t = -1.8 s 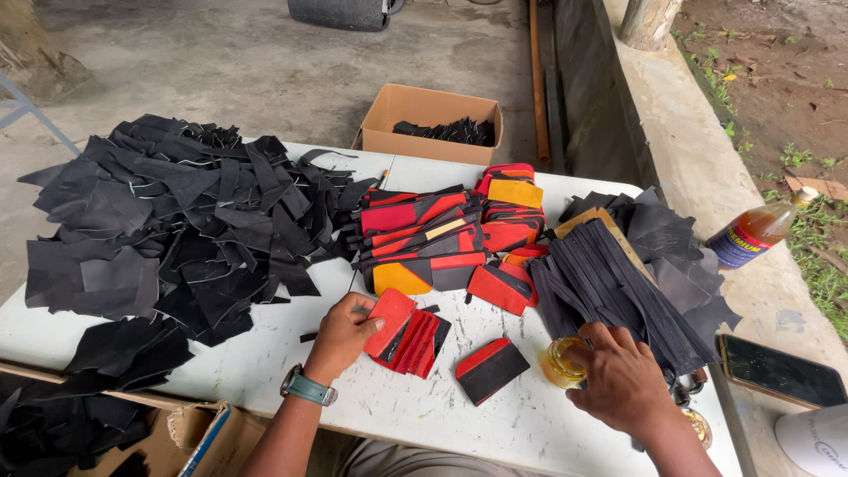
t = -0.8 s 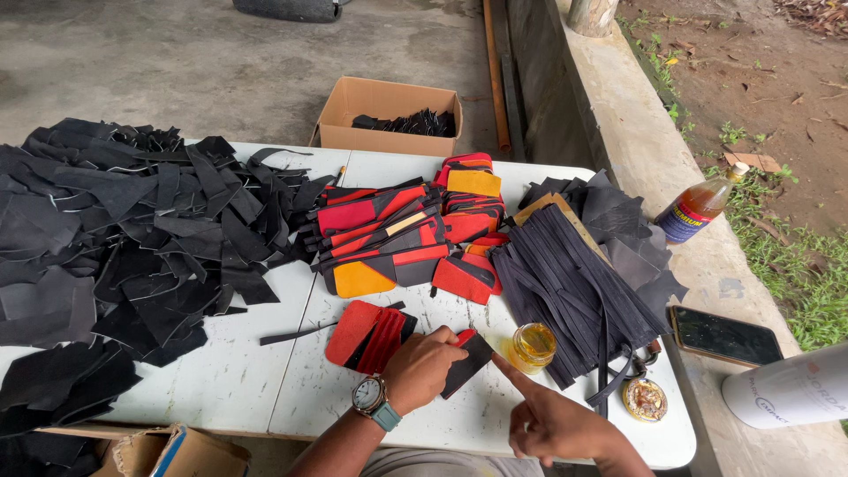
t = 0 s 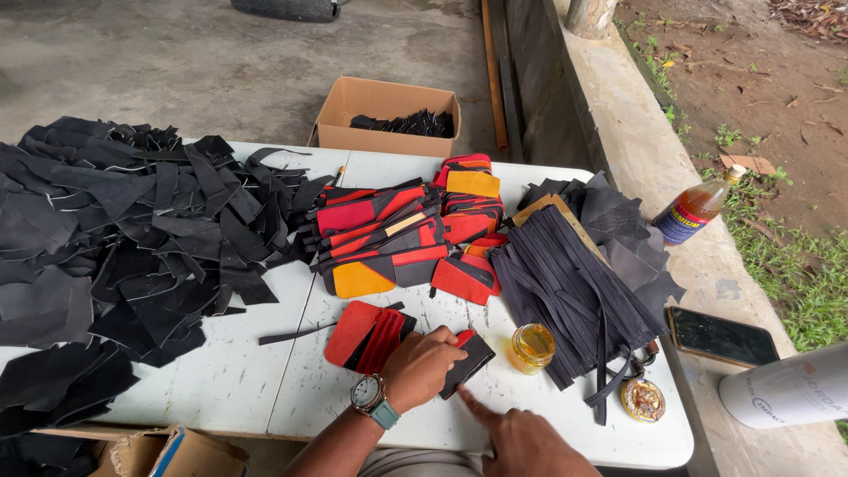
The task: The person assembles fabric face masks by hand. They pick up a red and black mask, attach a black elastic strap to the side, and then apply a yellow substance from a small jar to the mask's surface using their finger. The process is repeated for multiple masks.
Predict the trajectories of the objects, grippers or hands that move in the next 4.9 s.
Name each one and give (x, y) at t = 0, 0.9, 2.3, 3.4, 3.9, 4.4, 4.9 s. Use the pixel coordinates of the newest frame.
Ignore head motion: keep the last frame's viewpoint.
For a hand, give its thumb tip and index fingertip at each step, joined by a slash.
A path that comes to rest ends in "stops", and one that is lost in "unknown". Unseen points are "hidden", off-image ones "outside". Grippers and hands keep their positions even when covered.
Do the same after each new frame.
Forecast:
black fabric piece with red stripe: (466, 360) (467, 360) (468, 360) (467, 361) (468, 359) (413, 333) (345, 332)
left hand: (444, 366)/(462, 358) (450, 367)/(462, 360) (453, 368)/(460, 349) (453, 370)/(459, 353) (453, 369)/(459, 352) (402, 330)/(398, 313) (338, 326)/(335, 311)
right hand: (502, 461)/(465, 388) (502, 419)/(473, 372) (480, 450)/(466, 392) (494, 415)/(485, 363) (488, 430)/(463, 383) (536, 392)/(522, 343) (564, 384)/(539, 362)

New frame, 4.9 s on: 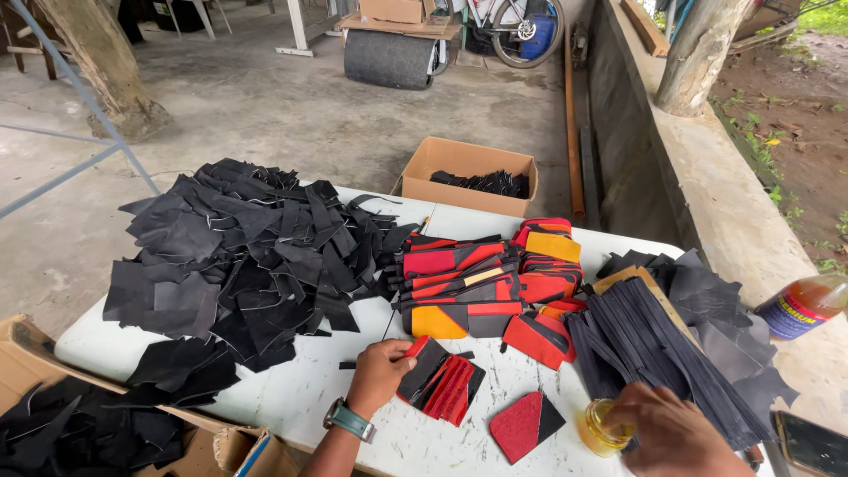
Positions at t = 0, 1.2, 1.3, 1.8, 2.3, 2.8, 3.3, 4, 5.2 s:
crimson fabric piece with black triangle: (526, 425) (529, 429) (530, 425) (529, 423) (532, 423) (532, 423) (533, 424) (511, 387) (412, 361)
left hand: (414, 360)/(413, 345) (516, 424)/(534, 412) (511, 425)/(534, 413) (515, 428)/(533, 412) (519, 426)/(534, 413) (524, 431)/(532, 401) (526, 430)/(517, 401) (501, 388)/(490, 370) (526, 428)/(514, 401)
right hand: (643, 461)/(614, 433) outside/(564, 437) outside/(565, 421) outside/(563, 415) outside/(531, 446) outside/(517, 462) outside/(551, 431) (619, 428)/(607, 411) (679, 476)/(668, 428)

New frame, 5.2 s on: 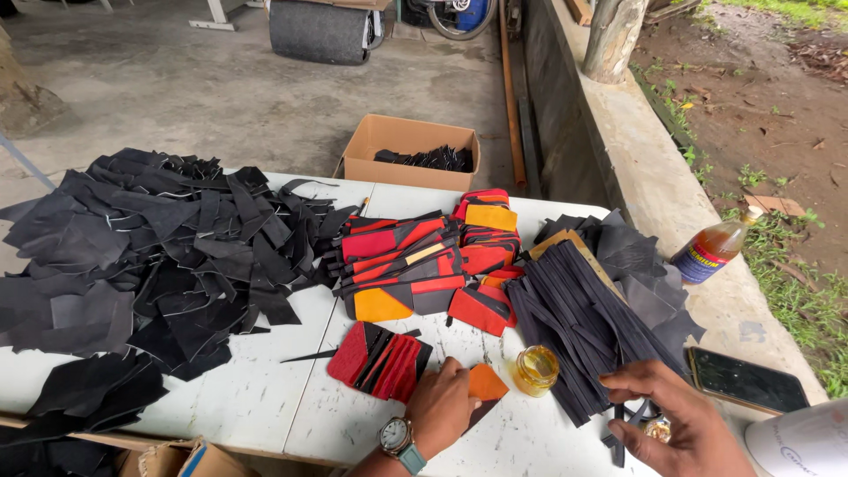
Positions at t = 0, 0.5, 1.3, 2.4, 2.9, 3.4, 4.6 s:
orange and dark brown fabric piece: (480, 394) (468, 401) (479, 413) (463, 407) (478, 387) (468, 368) (480, 385)
left hand: (478, 404)/(465, 379) (472, 392)/(482, 365) (483, 407)/(489, 385) (463, 419)/(474, 383) (479, 392)/(486, 367) (468, 372)/(473, 354) (478, 388)/(486, 370)
right hand: (616, 431)/(605, 388) (573, 452)/(546, 408) (547, 442)/(513, 398) (552, 393)/(539, 370) (538, 471)/(493, 379) (526, 459)/(490, 410) (544, 462)/(499, 434)

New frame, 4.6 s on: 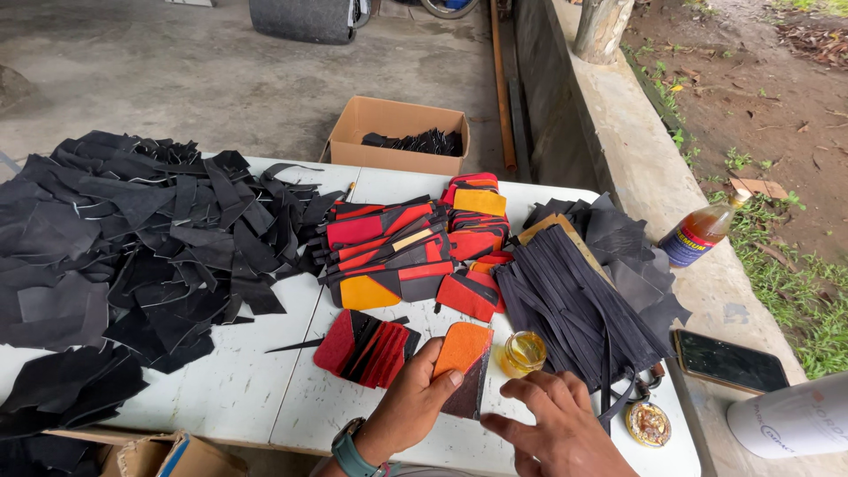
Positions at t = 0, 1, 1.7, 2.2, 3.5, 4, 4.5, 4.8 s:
orange and dark brown fabric piece: (462, 370) (465, 383) (465, 396) (464, 383) (331, 333) stops
red fabric piece with black rounded end: (434, 361) (434, 361) (434, 361) (434, 361) (434, 361) (450, 386) (466, 395) (468, 389)
left hand: (461, 373)/(469, 354) (464, 390)/(477, 361) (461, 399)/(482, 367) (463, 386)/(475, 361) (432, 365)/(417, 335) (463, 367)/(470, 348) (474, 363)/(483, 356) (475, 361)/(485, 354)
right hand: (527, 443)/(481, 418) (530, 398)/(500, 349) (531, 406)/(509, 360) (532, 413)/(495, 374) (538, 393)/(511, 350) (565, 400)/(535, 358) (550, 446)/(513, 378) (541, 437)/(506, 390)

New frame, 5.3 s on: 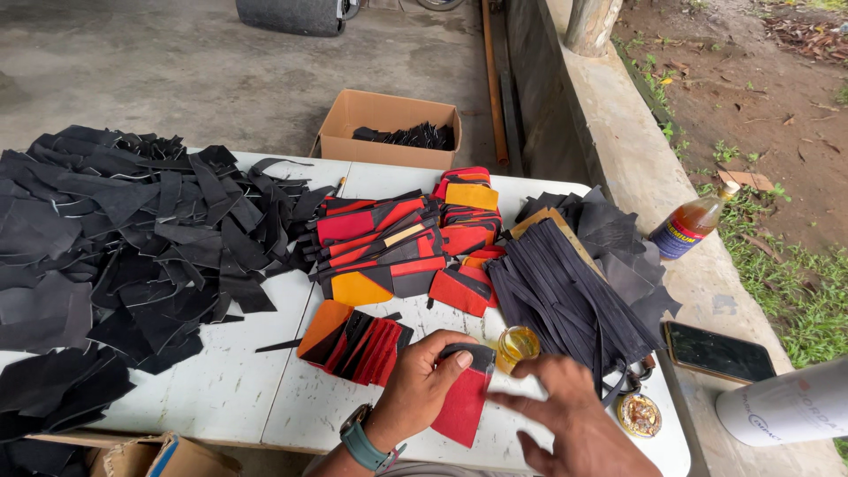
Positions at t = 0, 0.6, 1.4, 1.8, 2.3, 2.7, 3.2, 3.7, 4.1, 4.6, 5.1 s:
red fabric piece with black rounded end: (462, 394) (452, 362) (449, 350) (455, 356) (465, 357) (467, 366) (471, 381) (468, 364) (465, 357) (464, 392) (463, 395)
left hand: (469, 356)/(476, 346) (461, 365)/(476, 352) (455, 355)/(467, 349) (457, 359)/(472, 348) (466, 359)/(483, 349) (470, 367)/(485, 356) (470, 380)/(486, 353) (468, 363)/(479, 350) (467, 355)/(476, 335) (464, 389)/(481, 354) (460, 394)/(478, 358)
right hand: (533, 443)/(488, 398) (486, 419)/(514, 346) (529, 396)/(526, 369) (531, 370)/(520, 349) (526, 437)/(481, 397) (527, 412)/(495, 374) (538, 394)/(512, 338) (533, 426)/(486, 391) (505, 439)/(480, 425) (542, 402)/(513, 370) (527, 405)/(515, 348)

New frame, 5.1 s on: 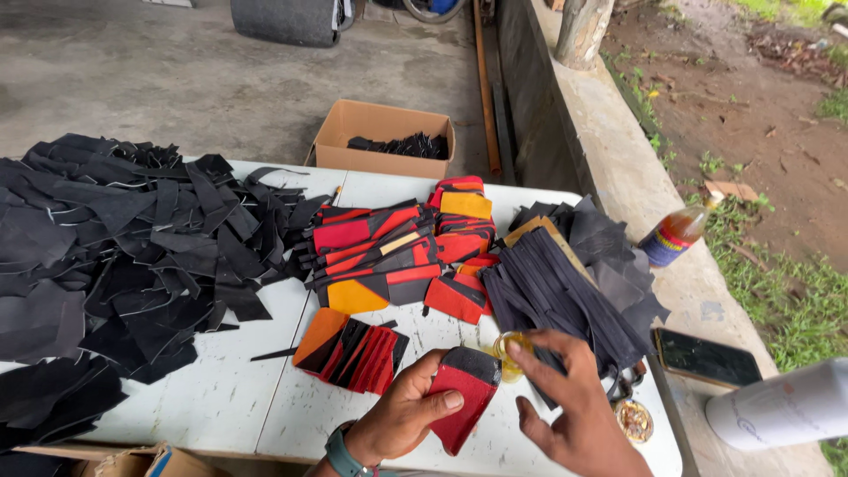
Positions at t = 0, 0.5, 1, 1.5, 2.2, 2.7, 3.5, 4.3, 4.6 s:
red fabric piece with black rounded end: (462, 396) (459, 392) (319, 323) (312, 339) stops
bright red fabric piece with dark band: (454, 299) (454, 299) (454, 299) (454, 299) (469, 306) (483, 388) (482, 379) (459, 359) (461, 357)
left hand: (459, 396)/(476, 361) (456, 392)/(473, 365) (317, 322)/(312, 297) (404, 325)/(394, 297) (462, 303)/(454, 293) (475, 375)/(487, 347) (474, 368)/(486, 341) (451, 357)/(452, 327) (453, 355)/(453, 324)
right hand: (525, 407)/(513, 351) (534, 405)/(502, 373) (531, 405)/(529, 360) (533, 395)/(516, 347) (564, 407)/(536, 361) (549, 445)/(517, 367) (529, 456)/(495, 413) (524, 381)/(524, 356) (511, 452)/(471, 403)

